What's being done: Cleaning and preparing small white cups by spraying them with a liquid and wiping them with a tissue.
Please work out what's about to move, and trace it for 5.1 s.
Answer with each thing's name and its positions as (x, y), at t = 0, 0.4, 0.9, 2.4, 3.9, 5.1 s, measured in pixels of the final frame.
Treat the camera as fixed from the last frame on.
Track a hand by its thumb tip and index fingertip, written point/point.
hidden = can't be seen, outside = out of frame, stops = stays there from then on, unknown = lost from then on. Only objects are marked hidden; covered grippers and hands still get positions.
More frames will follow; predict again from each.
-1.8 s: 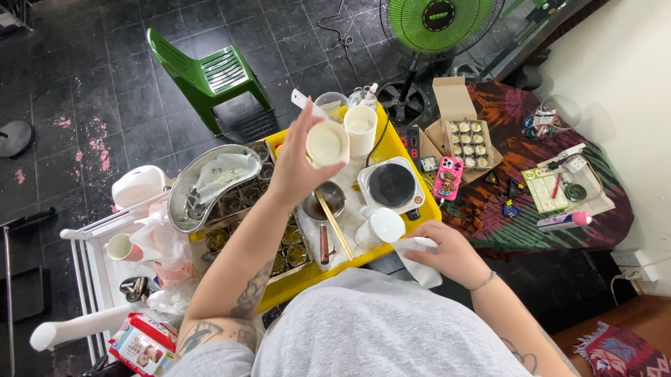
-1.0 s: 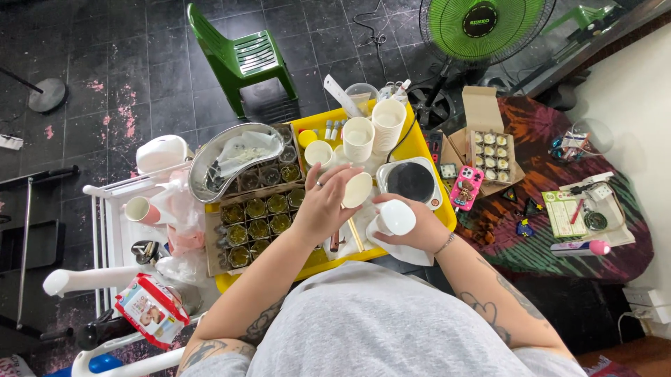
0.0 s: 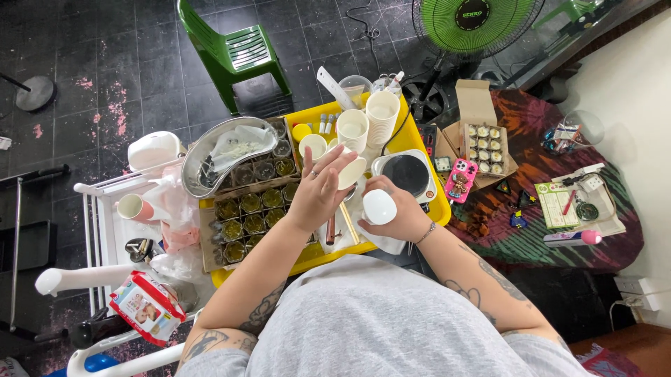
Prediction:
small white cup: (350, 173) (352, 172) (354, 169) (338, 213) (321, 211) (325, 208)
white tissue: (386, 242) (383, 242) (391, 245) (364, 223) (353, 199) (331, 205)
left hand: (357, 183)/(333, 172) (359, 183)/(334, 166) (361, 184)/(335, 154) (366, 239)/(320, 153) (335, 253)/(277, 172) (308, 176)/(319, 152)
right hand: (360, 227)/(365, 196) (358, 227)/(360, 194) (357, 227)/(358, 194) (382, 232)/(392, 225) (347, 304)/(345, 238) (351, 286)/(337, 246)

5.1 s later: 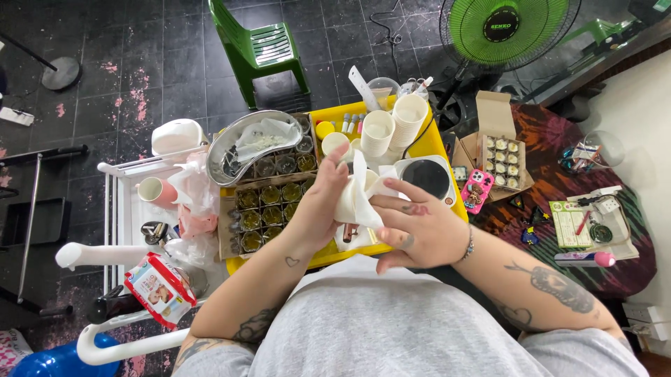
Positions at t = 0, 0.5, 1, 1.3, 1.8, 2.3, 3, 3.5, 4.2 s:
small white cup: (351, 200) (356, 193) (350, 192) (357, 193) (351, 190) (364, 205) (360, 190) (373, 190) (371, 196)
white tissue: (366, 195) (383, 197) (386, 176) (386, 211) (417, 166) (390, 206) (393, 179) (397, 196) (384, 211)
left hand: (340, 166)/(348, 145) (375, 221)/(352, 193) (346, 173)/(339, 131) (366, 208)/(343, 165) (314, 174)/(336, 152) (345, 180)/(363, 160) (363, 193)/(353, 162) (391, 214)/(386, 201) (352, 175)/(366, 173)
right hand: (376, 277)/(374, 233) (473, 167)/(391, 143) (353, 272)/(358, 220) (382, 243)/(379, 160) (428, 177)/(443, 126) (388, 256)/(376, 229) (361, 255)/(373, 190) (404, 178)/(389, 146) (403, 224)/(396, 163)

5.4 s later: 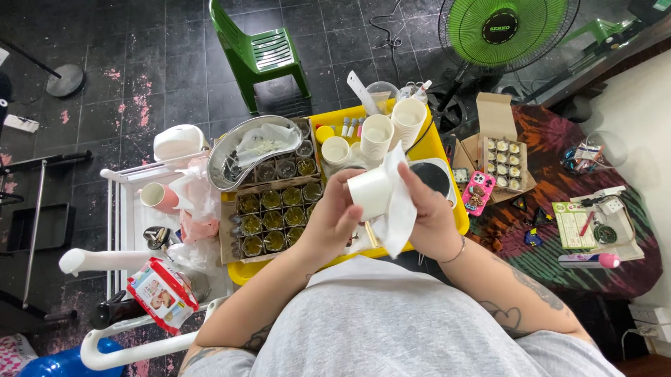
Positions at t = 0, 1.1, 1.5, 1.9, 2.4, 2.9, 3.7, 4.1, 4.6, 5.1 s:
small white cup: (371, 193) (371, 196) (368, 193) (367, 195) (376, 193) (372, 200) (366, 195) (376, 207) (392, 217) (374, 219)
white tissue: (398, 205) (397, 200) (393, 205) (393, 207) (403, 202) (399, 206) (408, 195) (375, 206) (387, 191) (370, 215)
left hand: (362, 206)/(363, 176) (366, 224)/(370, 195) (370, 219)/(358, 177) (359, 209)/(362, 183) (379, 241)/(365, 175) (382, 248)/(371, 193) (353, 208)/(356, 202) (374, 223)/(385, 216) (384, 249)/(382, 238) (358, 212)/(367, 201)
right hand: (383, 224)/(400, 171) (388, 218)/(401, 157) (382, 217)/(395, 166) (392, 217)/(405, 170) (392, 218)/(416, 162) (394, 221)/(404, 167) (427, 194)/(427, 179) (380, 223)/(377, 197) (400, 181)/(372, 192) (371, 234)/(366, 221)

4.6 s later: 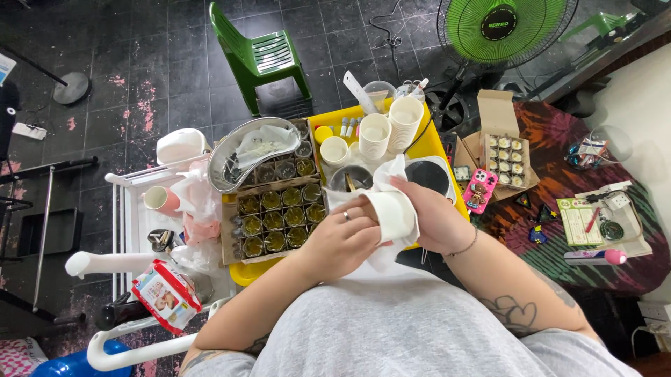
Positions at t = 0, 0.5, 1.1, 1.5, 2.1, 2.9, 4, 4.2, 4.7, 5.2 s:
small white cup: (391, 215) (374, 217) (385, 205) (359, 183) (364, 166) (380, 168) (367, 199) (382, 204) (382, 210) (382, 216)
white tissue: (386, 188) (368, 213) (397, 167) (498, 224) (422, 247) hidden (389, 199) (403, 199) (368, 193) (396, 212)
white spray bottle: (400, 222) (400, 222) (400, 222) (400, 222) (408, 211) (417, 214) hidden hidden hidden hidden
left hand: (383, 246)/(381, 235) (358, 210)/(367, 199) (371, 223)/(371, 218) (342, 185)/(353, 182) (362, 183)/(363, 174) (378, 186)/(382, 176) (373, 225)/(377, 217) (384, 234)/(388, 222) (330, 181)/(372, 186) (391, 256)/(395, 226)
right hand: (399, 178)/(372, 189) (370, 231)/(364, 218) (405, 168)/(388, 169) (515, 198)/(495, 212) (386, 236)/(383, 189) (391, 240)/(391, 191) (376, 186)/(368, 178) (382, 172)/(365, 189) (368, 205)/(356, 192) (367, 192)/(371, 209)

